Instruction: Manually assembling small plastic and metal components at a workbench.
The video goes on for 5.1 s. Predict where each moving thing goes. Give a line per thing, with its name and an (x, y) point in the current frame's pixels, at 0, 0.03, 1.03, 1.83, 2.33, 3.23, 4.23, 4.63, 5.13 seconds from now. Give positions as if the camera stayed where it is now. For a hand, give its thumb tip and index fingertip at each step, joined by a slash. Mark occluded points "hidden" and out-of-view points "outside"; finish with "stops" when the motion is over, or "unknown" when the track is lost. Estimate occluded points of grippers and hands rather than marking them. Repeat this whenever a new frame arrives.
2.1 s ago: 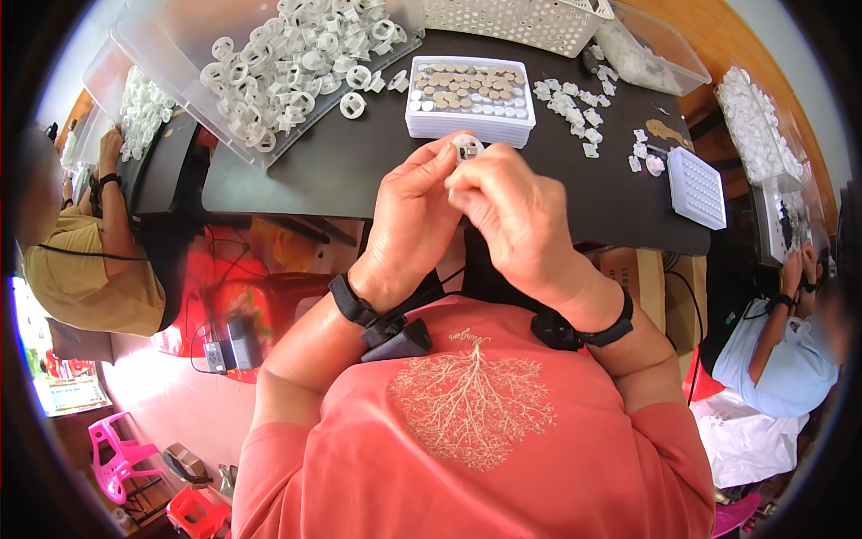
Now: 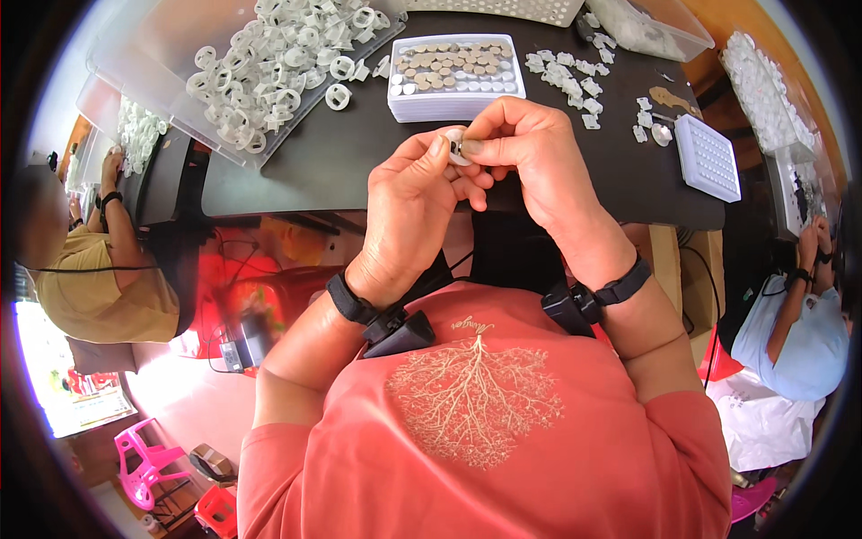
left hand: (437, 137)/(467, 139) (437, 137)/(467, 139) (437, 134)/(465, 128) (449, 157)/(464, 130) (441, 157)/(455, 131) (436, 148)/(451, 129) (435, 150)/(449, 131) (431, 142)/(447, 127) (430, 140)/(459, 128)
right hand: (467, 145)/(477, 147) (467, 145)/(475, 147) (461, 141)/(468, 144) (471, 147)/(477, 155) (466, 143)/(475, 151) (452, 140)/(475, 155) (454, 144)/(470, 156) (453, 140)/(470, 149) (485, 147)/(486, 147)

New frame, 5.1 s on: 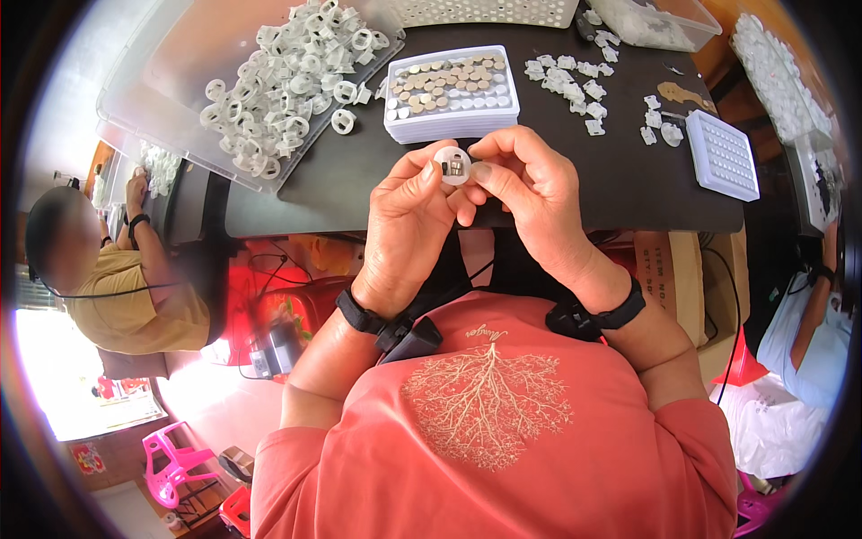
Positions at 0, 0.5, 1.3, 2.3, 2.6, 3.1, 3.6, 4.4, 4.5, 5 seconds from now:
round translucent plastic housing: (453, 166) (469, 165) (467, 160) (466, 166) (467, 170) (466, 165) (475, 159) (470, 153) (463, 154) (442, 160)
left hand: (425, 161)/(456, 146) (451, 157)/(470, 152) (442, 150)/(469, 149) (448, 159)/(468, 150) (452, 165)/(468, 155) (445, 161)/(466, 148) (462, 153)/(478, 147) (484, 164)/(474, 143) (462, 158)/(460, 138) (416, 149)/(443, 137)
right hand: (481, 164)/(483, 164) (489, 160)/(490, 157) (488, 163)/(489, 152) (487, 166)/(490, 165) (486, 172)/(491, 172) (479, 177)/(486, 174) (489, 175)/(496, 166) (520, 173)/(524, 163) (518, 174)/(521, 161) (509, 168)/(505, 149)

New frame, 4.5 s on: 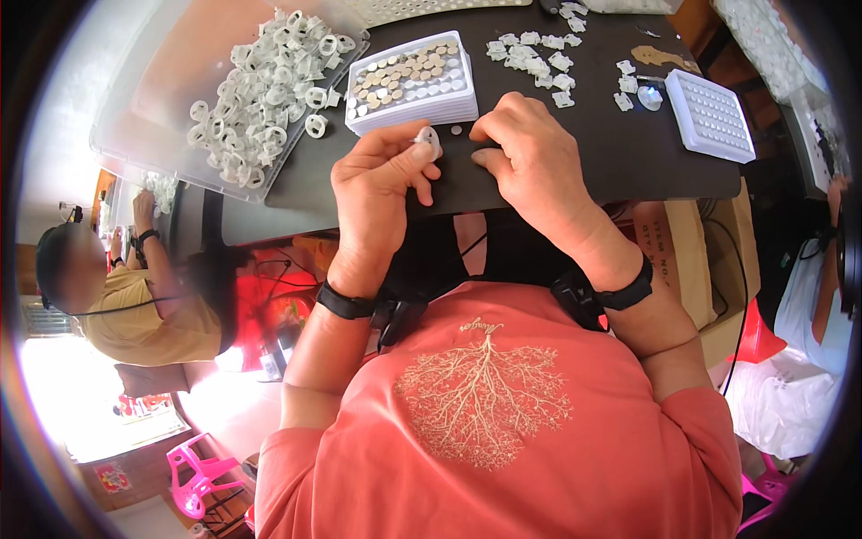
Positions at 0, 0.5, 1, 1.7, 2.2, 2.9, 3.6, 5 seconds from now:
round translucent plastic housing: (427, 143) (405, 151) (439, 154) (440, 156) (434, 157) (410, 148) (396, 165) (384, 156)
silver button cell battery: (455, 129) (458, 130) hidden hidden hidden hidden hidden (499, 133)
left hand: (425, 147)/(423, 127) (377, 143)/(405, 128) (446, 163)/(442, 143) (442, 161)/(442, 140) (445, 165)/(434, 143) (381, 137)/(398, 142) (370, 153)/(404, 144) (352, 156)/(386, 139)
right hand: (488, 157)/(486, 143) (478, 152)/(471, 133) (485, 152)/(477, 136) (488, 147)/(476, 133) (496, 150)/(480, 136) (430, 174)/(427, 145) (406, 173)/(402, 150) (479, 213)/(475, 191)

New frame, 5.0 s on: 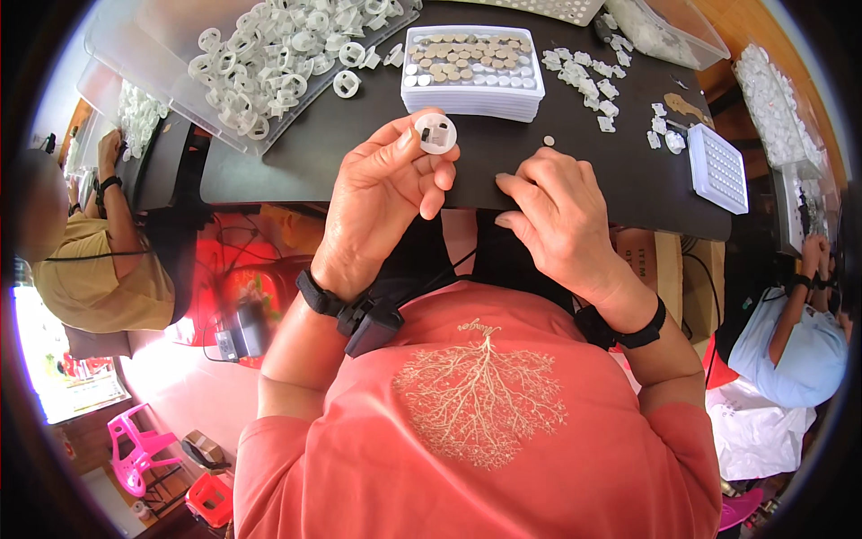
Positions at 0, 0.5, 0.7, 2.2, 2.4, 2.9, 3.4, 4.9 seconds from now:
round translucent plastic housing: (435, 133) (469, 144) (476, 145) (454, 147) (457, 151) (466, 154) (454, 141) hidden
silver button cell battery: hidden (521, 193) (515, 166) hidden hidden hidden hidden hidden
left hand: (403, 125)/(438, 116) (438, 136)/(464, 120) (444, 131)/(472, 122) (438, 147)/(447, 126) (442, 152)/(451, 131) (446, 147)/(462, 132) (423, 128)/(454, 122) unknown
right hand: (512, 214)/(517, 191) (528, 198)/(533, 192) (522, 176)/(532, 166) (465, 153)/(478, 157) (472, 143)/(481, 145) (474, 148)/(477, 145) (585, 129)/(590, 120) (515, 174)/(510, 165)

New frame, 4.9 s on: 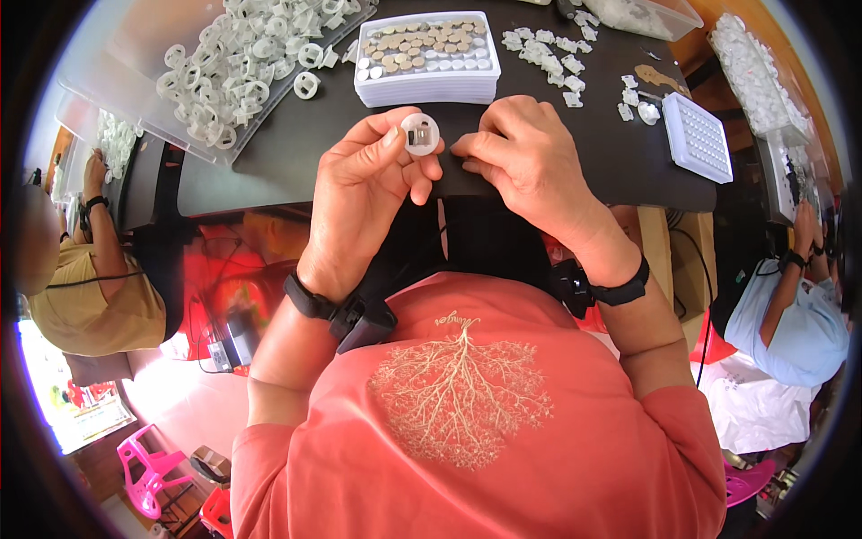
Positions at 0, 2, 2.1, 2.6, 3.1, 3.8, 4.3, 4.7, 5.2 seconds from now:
round translucent plastic housing: hidden (416, 128) (419, 129) (423, 128) (436, 132) (437, 149) (428, 142) (424, 131) (425, 133)
small translucent plastic cover: (572, 100) (572, 100) (572, 100) (572, 100) (572, 100) (570, 114) (571, 134) (568, 198) (428, 132)
right hand: (479, 161)/(472, 151) (426, 127)/(431, 124) (426, 125)/(431, 121) (427, 119)/(431, 123) (446, 137)/(449, 135) (592, 132)/(587, 125) (578, 143)/(586, 140) (568, 204)/(576, 193) (447, 130)/(456, 129)

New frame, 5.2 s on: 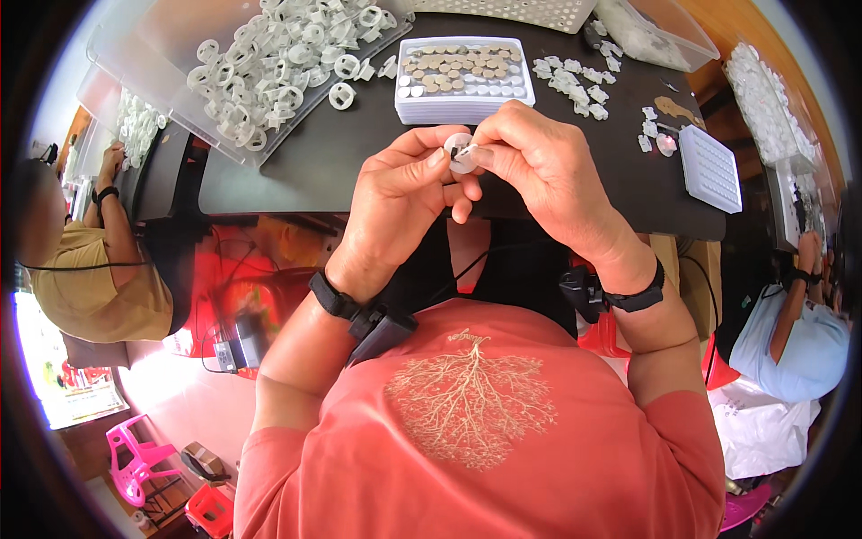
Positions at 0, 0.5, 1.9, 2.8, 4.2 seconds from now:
left hand: (437, 145)/(462, 135) (438, 146)/(463, 139) (437, 141)/(458, 134) (425, 144)/(455, 135) (354, 117)/(348, 88)
right hand: (483, 151)/(492, 151) (474, 146)/(483, 146) (455, 141)/(447, 134) (452, 154)/(446, 146) outside

